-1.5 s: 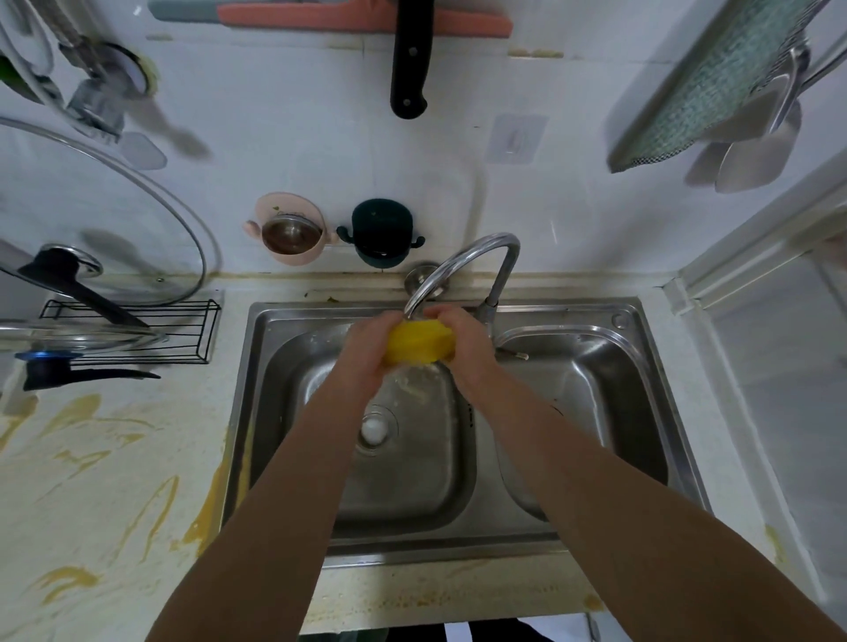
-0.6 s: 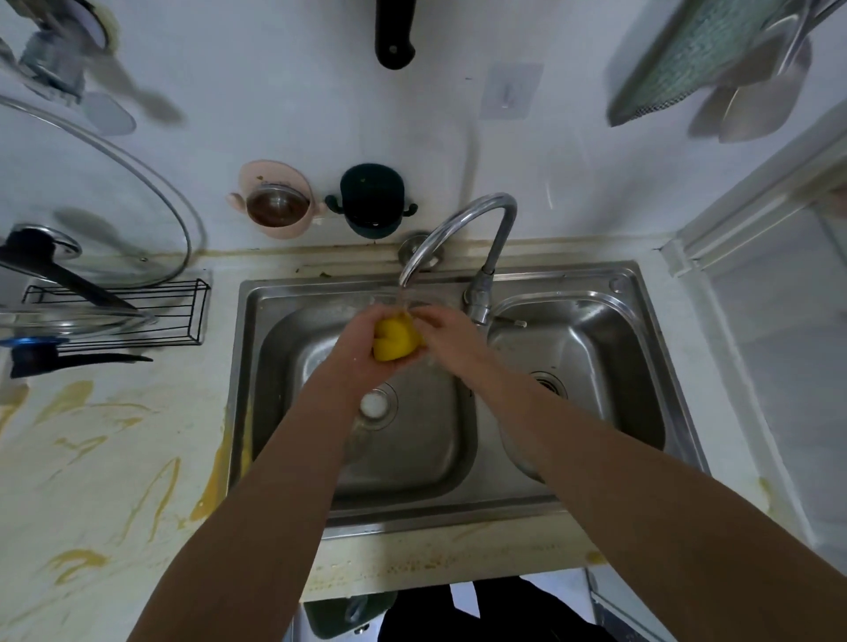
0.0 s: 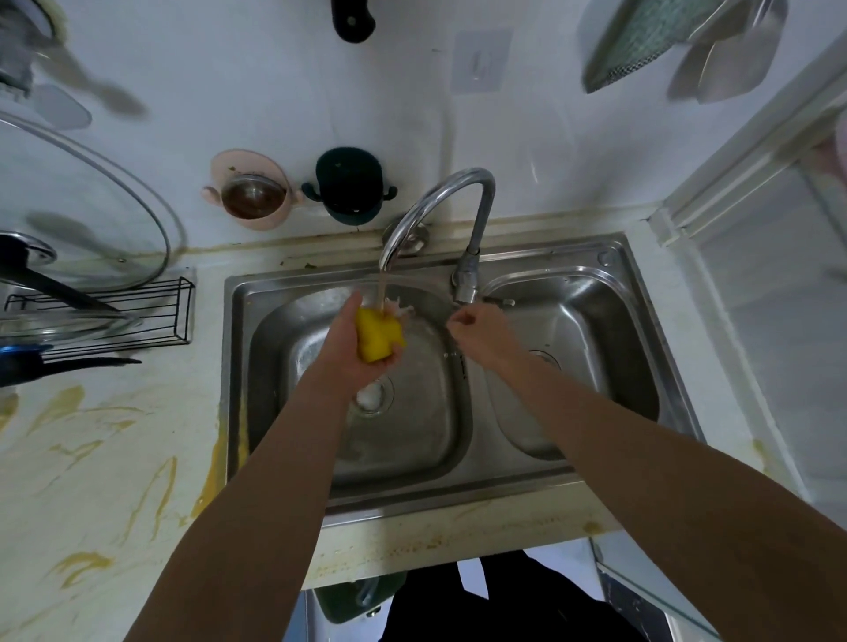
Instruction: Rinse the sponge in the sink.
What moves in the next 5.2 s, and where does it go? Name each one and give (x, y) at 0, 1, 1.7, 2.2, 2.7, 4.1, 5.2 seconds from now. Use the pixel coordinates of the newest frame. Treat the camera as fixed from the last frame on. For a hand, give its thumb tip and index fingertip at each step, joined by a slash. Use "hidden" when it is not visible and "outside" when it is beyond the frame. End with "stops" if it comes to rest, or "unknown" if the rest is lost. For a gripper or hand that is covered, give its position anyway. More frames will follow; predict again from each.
yellow sponge: (379, 334) (377, 326) (390, 315) (386, 317) (394, 304) (394, 293) (405, 291)
left hand: (364, 292)/(389, 309) (353, 299)/(387, 308) (357, 289)/(391, 277) (364, 287)/(412, 297) (377, 277)/(406, 276) (403, 257)/(425, 273) (402, 254)/(418, 262)
right hand: (450, 325)/(446, 332) (475, 362)/(475, 376) (406, 307)/(410, 318) (386, 300)/(401, 291) (467, 292)/(452, 319) (515, 351)/(504, 358) (501, 292)/(490, 304)

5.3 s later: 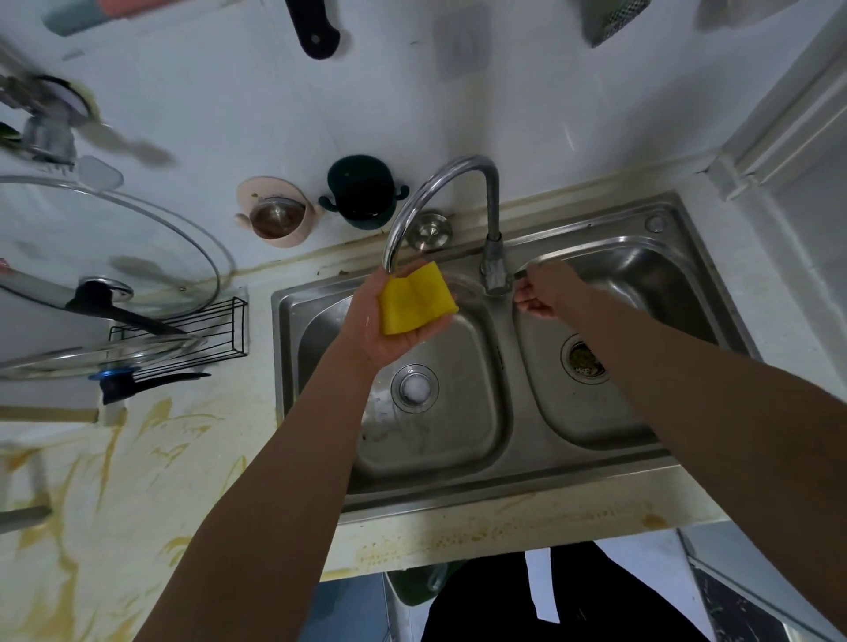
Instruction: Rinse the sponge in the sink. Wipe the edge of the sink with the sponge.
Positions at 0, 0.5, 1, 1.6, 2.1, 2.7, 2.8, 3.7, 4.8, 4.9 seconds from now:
yellow sponge: (416, 299) (411, 357) (399, 325) (368, 385) hidden hidden hidden (733, 473) outside outside
left hand: (406, 267)/(430, 268) (417, 298)/(420, 330) (408, 312)/(428, 329) (363, 310)/(380, 365) (330, 304)/(349, 321) (341, 322)/(352, 340) (334, 323)/(345, 338) (737, 429)/(720, 456) (640, 482)/(620, 468) (640, 490)/(615, 470)
right hand: (530, 273)/(518, 286) (447, 341)/(411, 366) (407, 347)/(386, 356) (476, 369)/(455, 387) (474, 366)/(459, 382) (476, 373)/(466, 393) (469, 377)/(458, 397) (724, 471)/(720, 465) outside outside

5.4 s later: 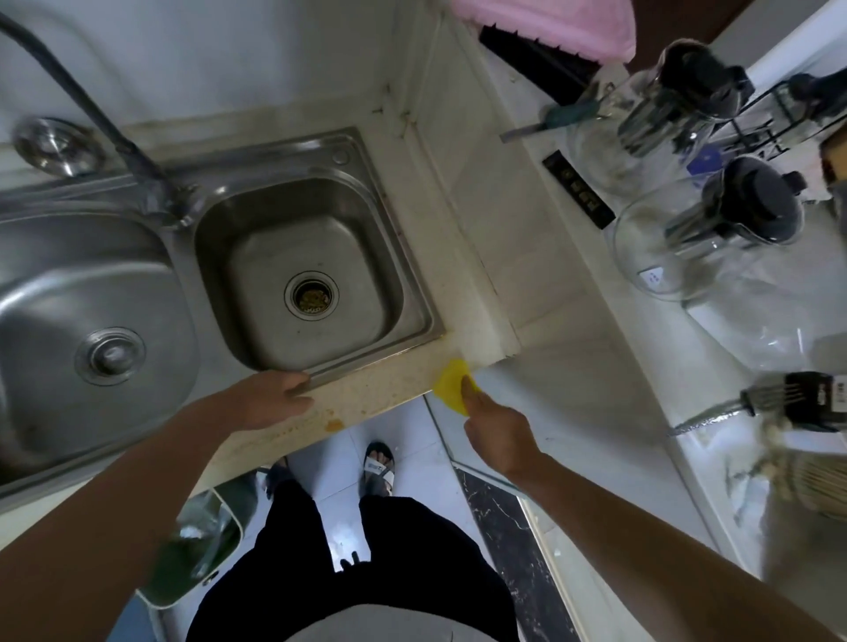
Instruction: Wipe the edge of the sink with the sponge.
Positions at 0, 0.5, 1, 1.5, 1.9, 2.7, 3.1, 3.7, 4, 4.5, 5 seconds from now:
yellow sponge: (453, 384) (485, 337) (466, 322) (487, 321) (351, 401) (416, 353) (305, 399) (287, 386) (355, 373) (249, 425) (311, 415)
left hand: (311, 402)/(307, 379) (308, 405)/(303, 371) (295, 417)/(294, 382) (300, 424)/(293, 388) (289, 433)/(277, 394) (265, 465)/(238, 404) (257, 471)/(235, 408) (191, 497)/(171, 428) (184, 509)/(166, 432) (167, 516)/(164, 435) (141, 526)/(161, 438)
right hand: (478, 420)/(467, 381) (491, 399)/(500, 352) (472, 349)/(481, 312) (492, 346)/(507, 315) (370, 418)/(366, 373) (426, 376)/(433, 341) (299, 432)/(325, 386) (295, 420)/(304, 368) (371, 399)/(380, 354) (258, 462)/(267, 414) (305, 453)/(316, 408)

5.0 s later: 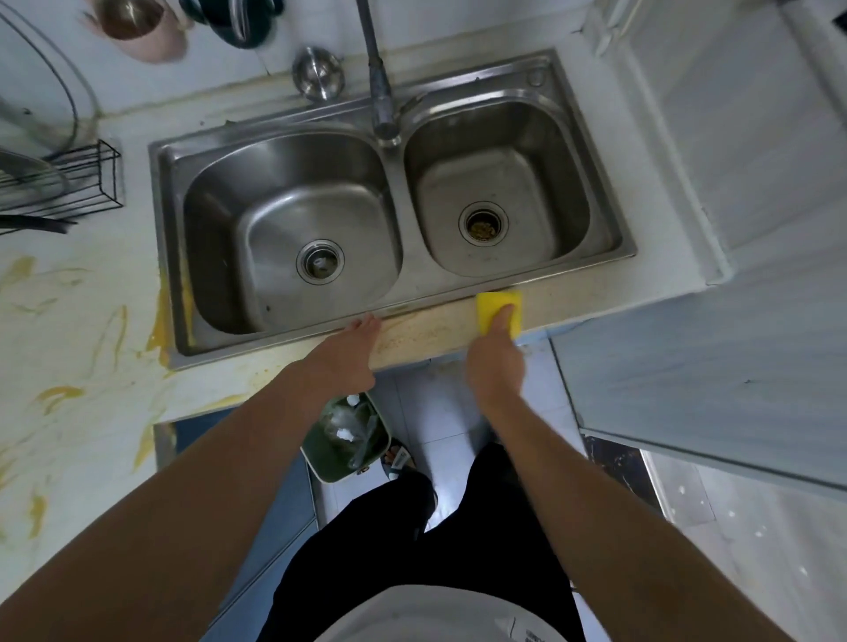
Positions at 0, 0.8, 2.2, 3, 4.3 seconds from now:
yellow sponge: (499, 311) (386, 326) (265, 363) (194, 403) (141, 401)
left hand: (362, 375)/(376, 311) (323, 391)/(318, 331) (154, 455)/(139, 470) (124, 507)/(152, 495) (145, 470)/(143, 490)
right hand: (491, 344)/(503, 307) (378, 354)/(400, 318) (259, 393)/(277, 347) (218, 420)/(209, 376) (154, 423)/(146, 383)

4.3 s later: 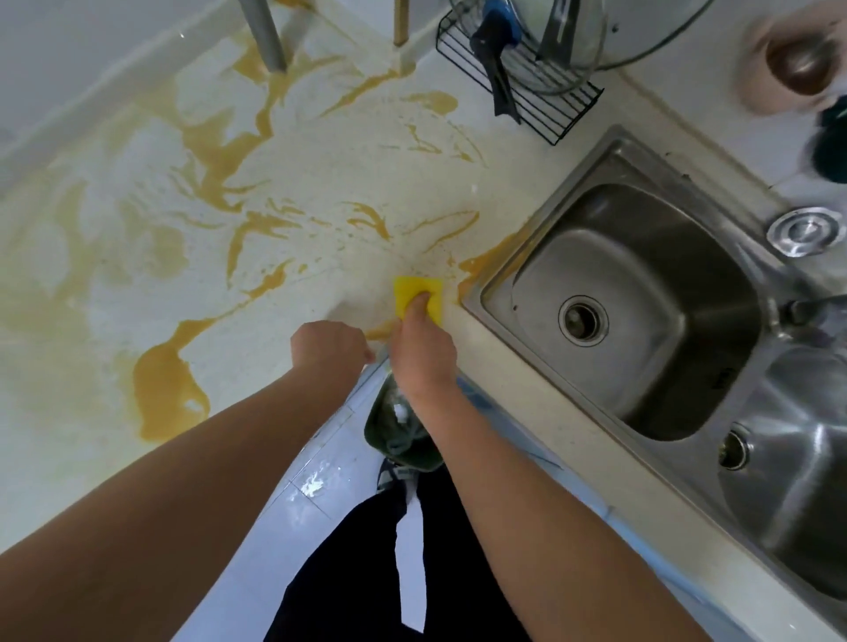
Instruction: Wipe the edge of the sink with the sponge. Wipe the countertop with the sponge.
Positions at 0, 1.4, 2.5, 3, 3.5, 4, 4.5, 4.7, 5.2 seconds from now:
yellow sponge: (417, 298) (419, 295) (377, 306) (529, 140) (503, 189) (406, 291) (472, 202) (411, 292) (467, 340)
left hand: (364, 347)/(341, 355) (344, 352)/(331, 360) (311, 268)/(288, 254) (325, 255)/(291, 227) (316, 258)/(291, 226) stops
right hand: (407, 324)/(433, 290) (411, 327)/(432, 282) (392, 334)/(384, 290) (552, 157)/(554, 146) (515, 203)/(522, 199) (422, 314)/(428, 303) (484, 223)/(490, 206) (420, 335)/(427, 299) (475, 367)/(487, 328)

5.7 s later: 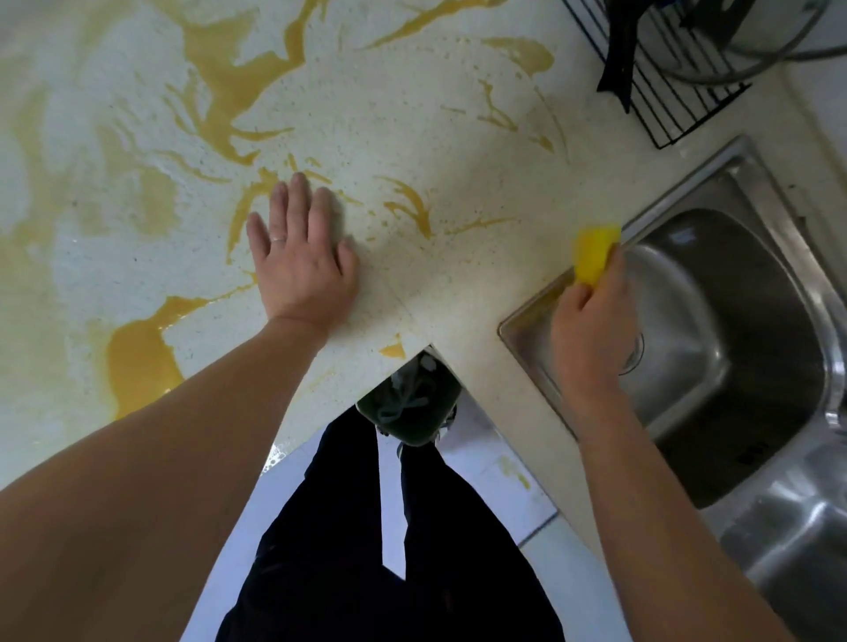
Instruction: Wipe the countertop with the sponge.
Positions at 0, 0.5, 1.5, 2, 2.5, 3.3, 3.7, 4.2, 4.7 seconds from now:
yellow sponge: (596, 253) (413, 268) (568, 139) (629, 128) (415, 166) (528, 19) (470, 129) (382, 128) (428, 160)
left hand: (339, 237)/(310, 188) (314, 213)/(281, 161) (309, 209)/(281, 157) (307, 198)/(277, 145) (306, 195)/(278, 144) (306, 191)/(276, 146) (307, 186)/(278, 144) (305, 171)/(264, 117) (303, 170)/(268, 116)
right hand: (587, 280)/(618, 243) (441, 294)/(433, 245) (556, 156)/(599, 132) (618, 165)/(655, 121) (432, 199)/(441, 149) (512, 45)/(531, 18) (478, 153)/(498, 105) (391, 155)/(382, 107) (425, 204)/(438, 155)

